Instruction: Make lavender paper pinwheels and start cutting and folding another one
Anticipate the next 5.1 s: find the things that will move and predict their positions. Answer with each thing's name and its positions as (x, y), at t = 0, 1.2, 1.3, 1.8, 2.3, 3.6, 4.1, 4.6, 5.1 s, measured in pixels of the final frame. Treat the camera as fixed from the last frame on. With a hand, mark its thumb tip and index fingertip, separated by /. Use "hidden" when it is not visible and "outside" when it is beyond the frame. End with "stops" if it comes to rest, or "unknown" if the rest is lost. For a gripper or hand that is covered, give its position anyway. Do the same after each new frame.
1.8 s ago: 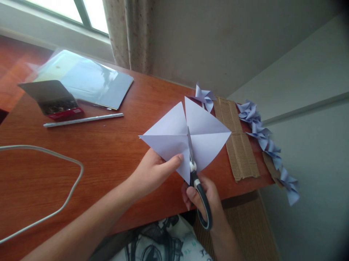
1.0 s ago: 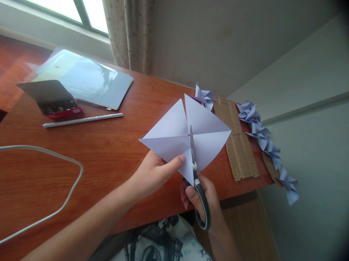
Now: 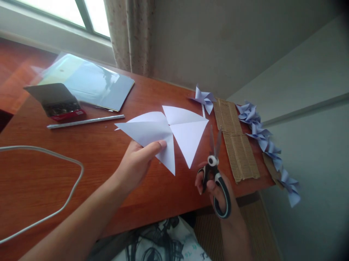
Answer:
lavender paper square with diagonal slits: (170, 127) (189, 130) (187, 130) (159, 110) (158, 111) (169, 118) stops
black and white scissors: (214, 167) (229, 148) (226, 148) (202, 168) (196, 176) (191, 180) stops
left hand: (167, 142)/(168, 136) (197, 164)/(192, 173) (192, 159)/(188, 169) (165, 137)/(165, 149) (166, 138)/(166, 149) (176, 145)/(175, 157) stops
right hand: (207, 181)/(201, 168) (207, 148)/(213, 144) (204, 148)/(210, 145) (198, 177)/(192, 170) (193, 190)/(185, 180) (188, 197)/(180, 183) stops

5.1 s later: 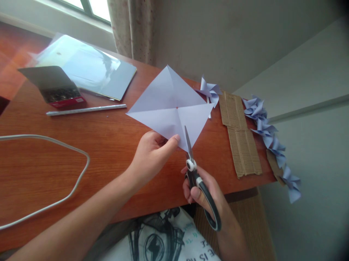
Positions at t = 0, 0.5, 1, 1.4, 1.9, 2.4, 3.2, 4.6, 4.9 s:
lavender paper square with diagonal slits: (174, 108) (173, 108) (174, 108) (175, 108) (176, 108) (175, 109) (174, 108) (173, 112) (174, 115)

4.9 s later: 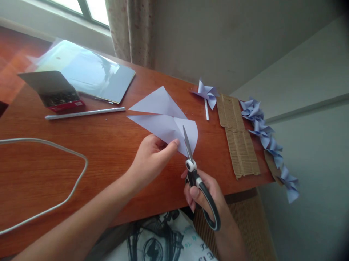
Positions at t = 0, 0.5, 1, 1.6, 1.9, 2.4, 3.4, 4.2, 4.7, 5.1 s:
lavender paper square with diagonal slits: (172, 118) (181, 123) (181, 124) (183, 123) (183, 123) (181, 125) stops
left hand: (182, 142)/(179, 152) (188, 151)/(191, 157) (191, 152)/(190, 154) (190, 152)/(192, 157) (190, 152)/(194, 157) (182, 138)/(179, 135) (182, 138)/(178, 136) stops
right hand: (190, 187)/(183, 180) (192, 185)/(184, 177) (193, 184)/(184, 179) (190, 184)/(185, 178) (189, 182)/(185, 178) (183, 184)/(182, 175) (184, 186)/(181, 179) (182, 184)/(181, 180) (182, 185)/(180, 179) (190, 193)/(179, 179)

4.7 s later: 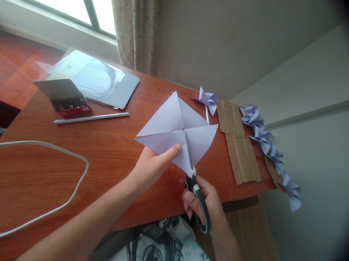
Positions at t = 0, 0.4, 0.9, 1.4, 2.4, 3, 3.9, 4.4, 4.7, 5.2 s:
lavender paper square with diagonal slits: (182, 130) (180, 130) (180, 131) (151, 113) (165, 124) (167, 126) (180, 135) (181, 135) (177, 137) (175, 146)
black and white scissors: (194, 178) (194, 180) (194, 179) (195, 175) (206, 141) (206, 141) (212, 144) stops
left hand: (183, 144)/(180, 141) (181, 143)/(179, 139) (182, 143)/(179, 140) (157, 122)/(152, 112) (171, 132)/(163, 127) (172, 134)/(165, 128) (179, 147)/(174, 138) (179, 142)/(175, 135) (171, 133)/(165, 127) (170, 134)/(164, 131)
right hand: (184, 190)/(181, 184) (191, 199)/(180, 184) (190, 192)/(181, 182) (188, 189)/(188, 171) (209, 151)/(209, 146) (211, 151)/(209, 144) (209, 132)/(199, 130) (201, 138)/(201, 134) (198, 141)/(198, 136) (196, 132)/(196, 129)

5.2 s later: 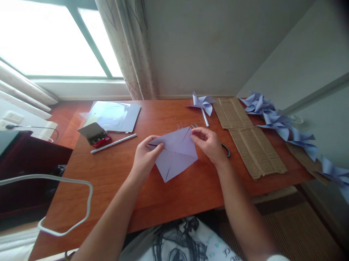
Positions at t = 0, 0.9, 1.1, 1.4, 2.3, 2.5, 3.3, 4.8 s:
lavender paper square with diagonal slits: (174, 152) (171, 162) (169, 163) (168, 163) (171, 161) (171, 161) stops
left hand: (166, 143)/(163, 142) (177, 144)/(178, 144) (175, 144)/(177, 145) (176, 143)/(177, 145) (176, 143)/(175, 147) (176, 143)/(176, 147) (177, 145)/(177, 148) (177, 147)/(178, 149)
right hand: (189, 136)/(189, 134) (178, 140)/(177, 139) (179, 141)/(176, 142) (179, 144)/(173, 144) (180, 141)/(177, 141) (178, 142)/(177, 141) (176, 143)/(177, 143) (179, 145)/(178, 147)

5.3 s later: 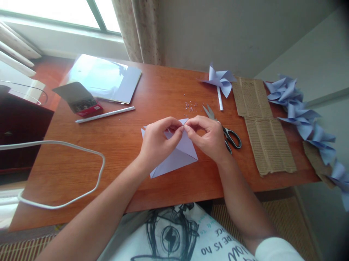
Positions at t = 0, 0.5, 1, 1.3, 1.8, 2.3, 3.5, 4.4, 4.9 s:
lavender paper square with diagonal slits: (176, 150) (176, 152) (176, 152) (178, 152) (178, 149) (180, 144) (179, 143) (180, 147) (178, 147)
left hand: (183, 129)/(183, 132) (181, 130)/(183, 131) (181, 130)/(183, 131) (180, 130)/(182, 131) (179, 127)/(180, 128) (180, 127)/(181, 126) (177, 125)/(180, 125) (186, 129)/(183, 129) (184, 129)/(182, 130)
right hand: (186, 128)/(185, 131) (187, 129)/(185, 132) (187, 128)/(186, 131) (188, 127)/(186, 132) (185, 127)/(184, 129) (187, 125)/(183, 125) (187, 125)/(181, 123) (186, 127)/(188, 129) (210, 124)/(209, 120)

